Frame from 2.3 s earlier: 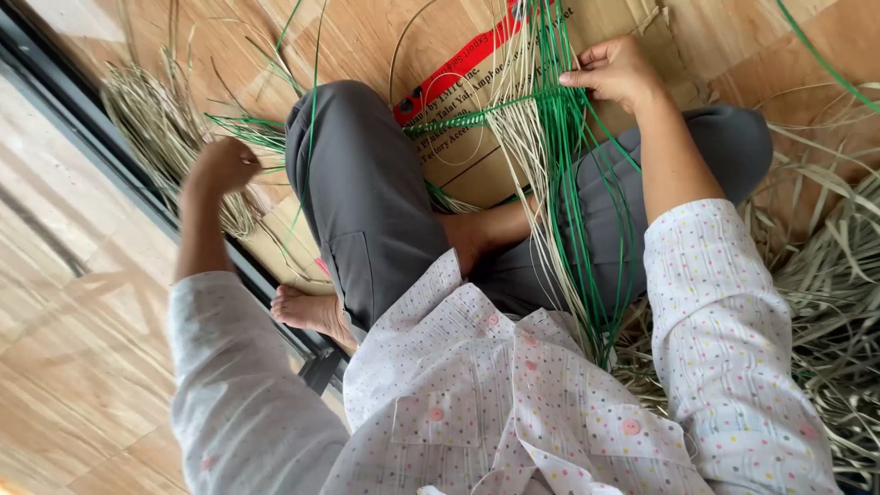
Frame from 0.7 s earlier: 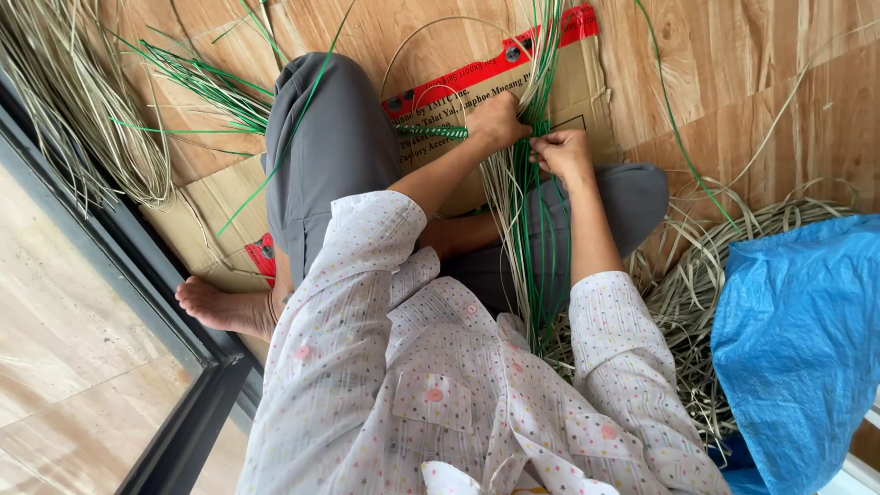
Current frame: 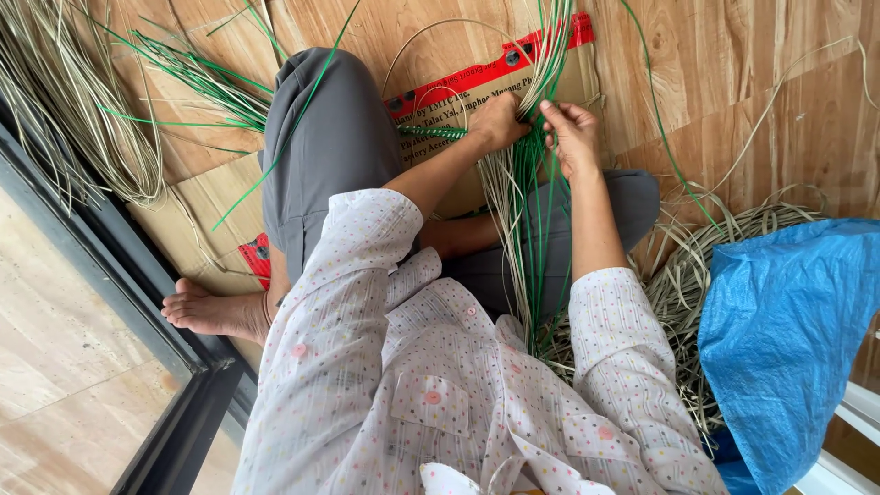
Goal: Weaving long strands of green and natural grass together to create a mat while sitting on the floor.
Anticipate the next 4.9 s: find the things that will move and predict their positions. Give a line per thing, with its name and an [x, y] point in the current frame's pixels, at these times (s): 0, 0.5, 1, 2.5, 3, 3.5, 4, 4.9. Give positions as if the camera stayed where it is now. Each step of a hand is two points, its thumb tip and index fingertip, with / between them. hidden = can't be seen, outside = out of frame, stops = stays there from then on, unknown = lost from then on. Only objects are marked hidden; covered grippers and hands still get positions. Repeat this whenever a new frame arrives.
right hand: [542, 102]/[544, 104] [538, 123]/[542, 115] [537, 127]/[540, 122] [539, 124]/[529, 123] [536, 137]/[536, 142] [540, 106]/[541, 109] [529, 147]/[533, 150] [527, 143]/[530, 150]

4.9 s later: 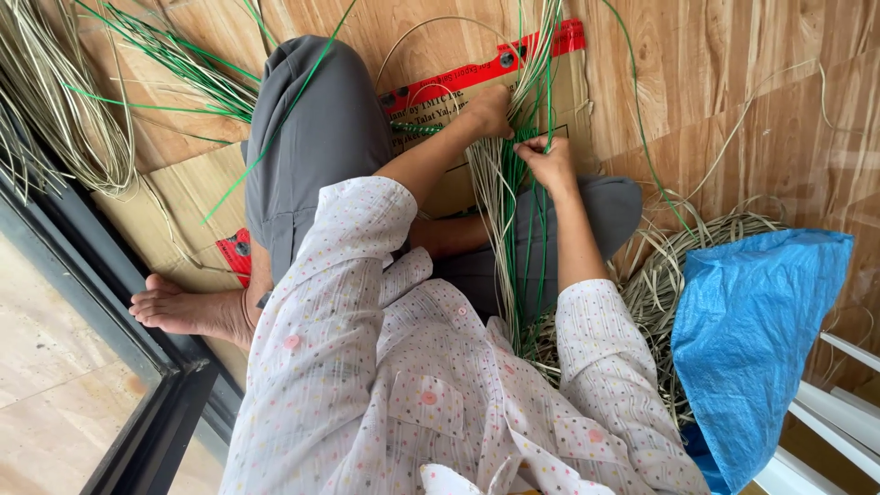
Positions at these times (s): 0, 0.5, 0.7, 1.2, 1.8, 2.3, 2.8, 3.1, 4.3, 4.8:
right hand: [514, 144]/[518, 151] [529, 110]/[534, 100] [535, 102]/[537, 105] [520, 146]/[516, 157] [520, 144]/[518, 153] [520, 125]/[517, 142] [512, 114]/[516, 112] [525, 113]/[529, 112] [519, 144]/[510, 145] [513, 150]/[513, 165]

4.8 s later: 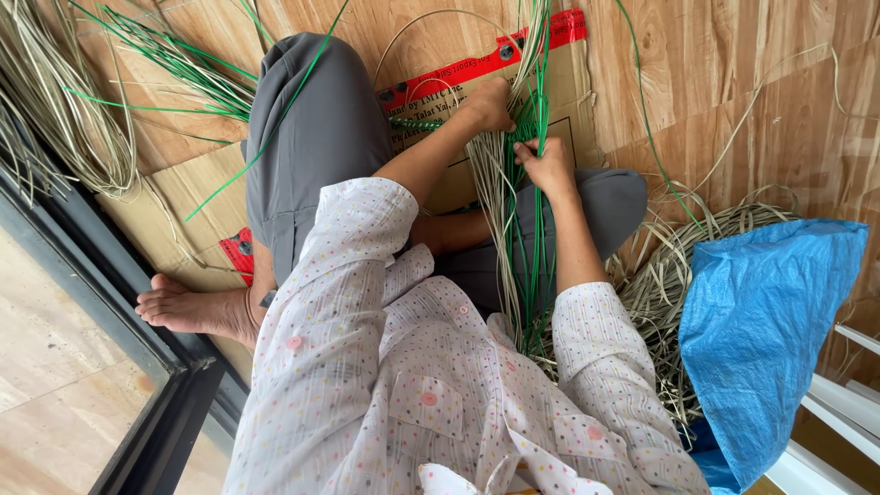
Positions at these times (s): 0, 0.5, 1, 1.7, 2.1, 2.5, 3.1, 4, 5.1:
right hand: [515, 142]/[515, 158] [544, 93]/[537, 103] [521, 119]/[523, 129] [510, 141]/[508, 149] [508, 140]/[510, 154] [516, 135]/[514, 144] [515, 136]/[514, 144] [508, 144]/[513, 148] [527, 111]/[524, 128]

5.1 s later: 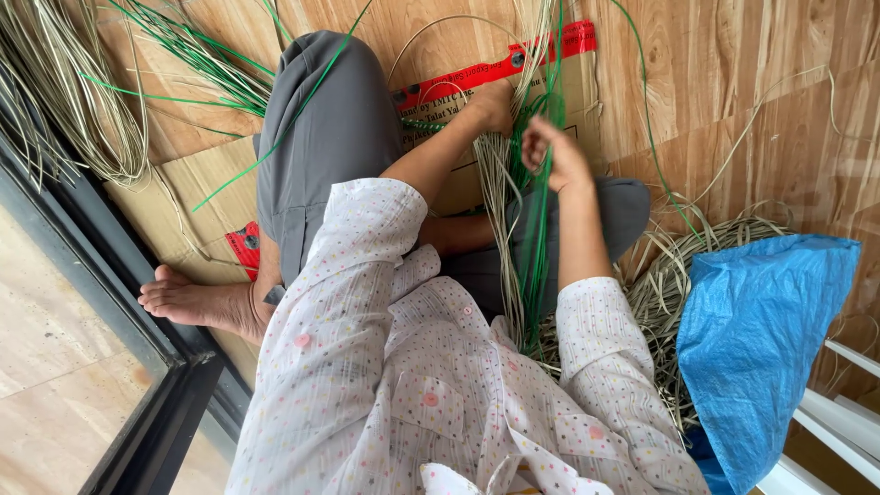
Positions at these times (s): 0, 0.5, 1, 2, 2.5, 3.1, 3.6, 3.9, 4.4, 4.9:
left hand: [511, 140]/[516, 99] [510, 128]/[510, 103] [518, 134]/[507, 110] [504, 130]/[510, 106] [505, 135]/[511, 101] [497, 118]/[505, 109] [502, 116]/[506, 105] [499, 129]/[508, 101] [505, 133]/[506, 99] [500, 122]/[506, 100]
right hand: [533, 117]/[530, 133] [525, 111]/[530, 115] [509, 150]/[510, 150] [517, 139]/[514, 148] [525, 102]/[529, 111] [507, 147]/[505, 156] [515, 145]/[513, 154] [503, 145]/[506, 152] [513, 111]/[516, 120] [525, 89]/[519, 90]

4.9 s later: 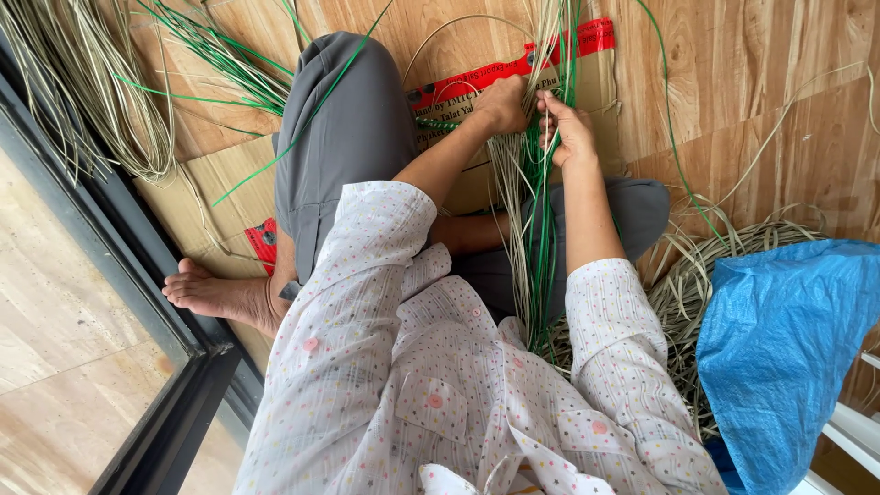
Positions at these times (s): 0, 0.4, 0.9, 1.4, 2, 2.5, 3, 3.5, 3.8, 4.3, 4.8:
left hand: [517, 123]/[524, 101] [519, 130]/[521, 103] [517, 131]/[520, 106] [515, 133]/[520, 105] [507, 127]/[520, 109] [508, 133]/[520, 108] [518, 135]/[524, 120] [519, 131]/[520, 104] stops
right hand: [544, 90]/[537, 91] [532, 96]/[535, 98] [525, 141]/[531, 145] [517, 150]/[523, 162] [544, 115]/[538, 109] [534, 103]/[534, 108] [546, 85]/[533, 89] [526, 128]/[521, 132] [568, 106]/[557, 126] [521, 145]/[522, 150] [529, 107]/[532, 105]

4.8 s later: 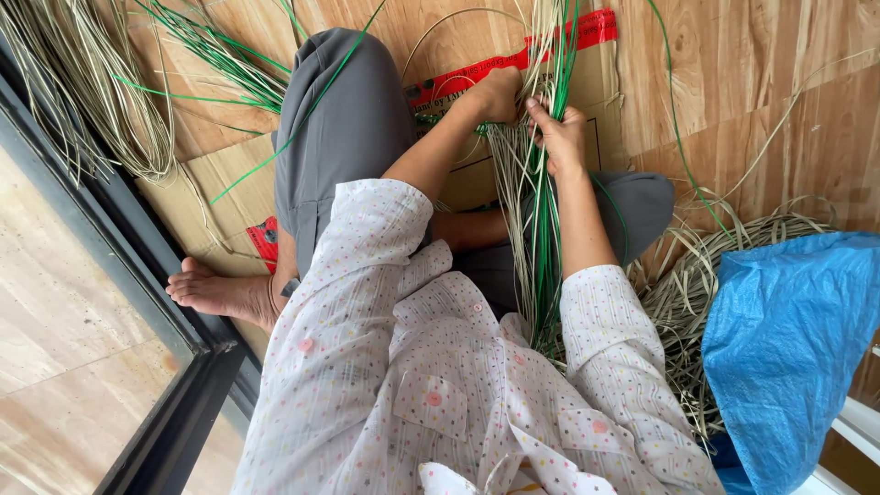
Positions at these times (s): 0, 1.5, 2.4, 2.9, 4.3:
right hand: [529, 100]/[532, 98] [519, 127]/[525, 138] [527, 103]/[527, 107] [529, 119]/[525, 126] [523, 105]/[527, 100]

